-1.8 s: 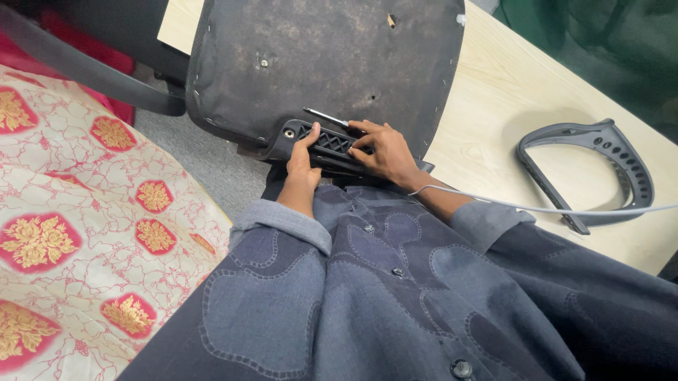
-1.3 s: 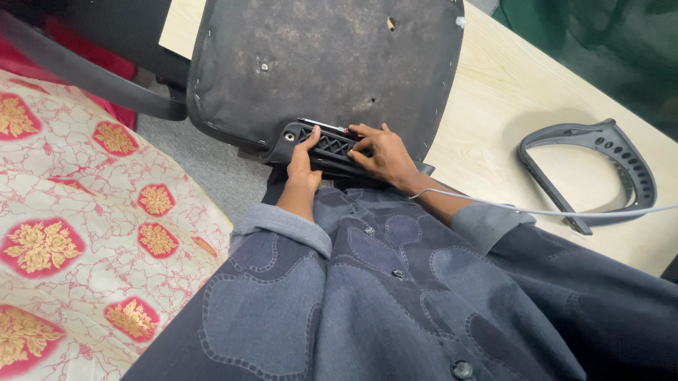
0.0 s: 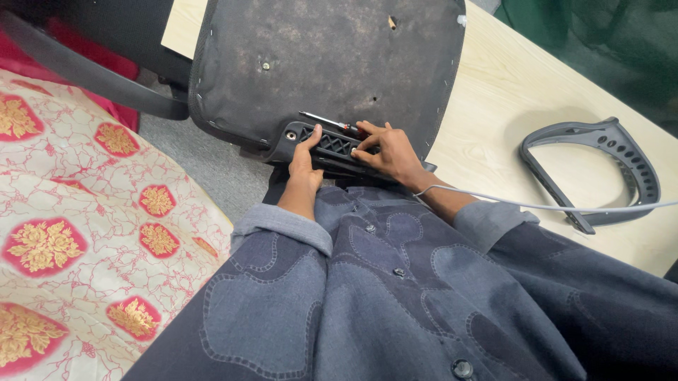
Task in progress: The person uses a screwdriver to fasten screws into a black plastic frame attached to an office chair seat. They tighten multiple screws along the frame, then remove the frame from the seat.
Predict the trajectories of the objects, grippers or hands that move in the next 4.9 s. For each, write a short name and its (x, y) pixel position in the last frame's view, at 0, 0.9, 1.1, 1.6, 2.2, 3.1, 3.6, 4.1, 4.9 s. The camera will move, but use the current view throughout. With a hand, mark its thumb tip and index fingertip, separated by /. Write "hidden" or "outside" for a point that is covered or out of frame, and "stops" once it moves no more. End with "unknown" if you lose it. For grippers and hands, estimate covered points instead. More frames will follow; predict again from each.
screwdriver with red and black handle: (345, 126) (344, 127) (343, 128) (343, 129) (344, 128) (345, 127) (349, 124) (354, 112) (348, 111)
left hand: (317, 128)/(316, 139) (316, 128)/(316, 138) (316, 128)/(317, 136) (317, 128)/(318, 136) (317, 128)/(318, 137) (318, 128)/(318, 138) (320, 122)/(320, 137) (323, 111)/(328, 129) (323, 118)/(329, 128)
right hand: (356, 156)/(355, 150) (357, 157)/(357, 152) (354, 157)/(353, 152) (356, 157)/(352, 152) (358, 159)/(354, 153) (360, 160)/(359, 150) (358, 155)/(361, 146) (365, 144)/(367, 137) (368, 148)/(373, 143)

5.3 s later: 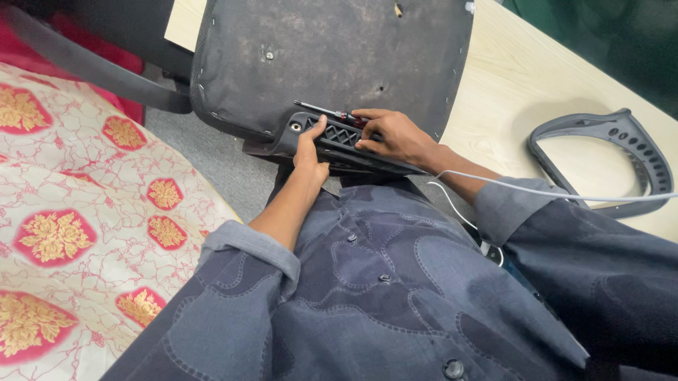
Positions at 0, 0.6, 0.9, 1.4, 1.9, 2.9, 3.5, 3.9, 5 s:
screwdriver with red and black handle: (343, 115) (339, 114) (347, 125) (348, 119) (345, 117) (347, 115) (351, 113) (351, 102) (349, 107)
left hand: (320, 118)/(323, 128) (321, 117)/(324, 130) (328, 128)/(332, 136) (324, 116)/(328, 123) (324, 116)/(327, 128) (325, 114)/(330, 126) (329, 111)/(331, 125) (323, 99)/(325, 112) (325, 108)/(324, 120)
right hand: (359, 148)/(365, 140) (361, 145)/(362, 134) (367, 153)/(367, 141) (359, 148)/(366, 141) (358, 146)/(365, 136) (360, 146)/(369, 135) (365, 139)/(369, 129) (364, 132)/(371, 119) (364, 137)/(361, 129)

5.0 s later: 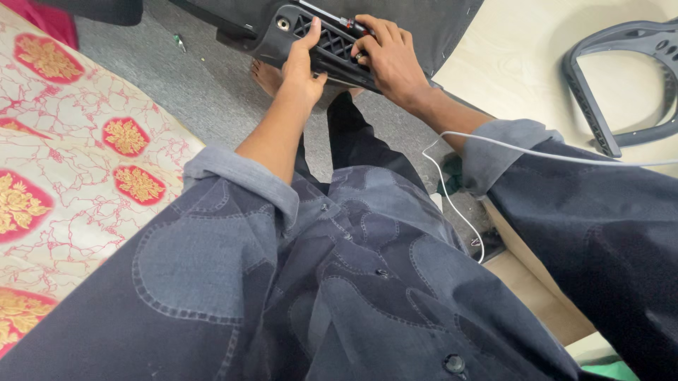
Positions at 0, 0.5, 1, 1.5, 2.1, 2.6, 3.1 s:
screwdriver with red and black handle: (345, 22) (342, 24) (338, 25) (366, 27) (385, 77) (353, 19) (331, 40)
small metal screw: (358, 58) (351, 56) hidden hidden (320, 70) (302, 63) (289, 56)
left hand: (316, 24)/(315, 41) (352, 68)/(340, 62) (347, 67)/(349, 53) (346, 74)/(342, 71) (315, 71)/(326, 84) (294, 72)/(297, 80) (287, 64)/(289, 67)
right hand: (362, 63)/(359, 53) (368, 55)/(360, 23) (374, 57)/(371, 28) (392, 54)/(392, 40) (414, 85)/(413, 67) (376, 47)/(383, 20) (353, 76)/(362, 35)

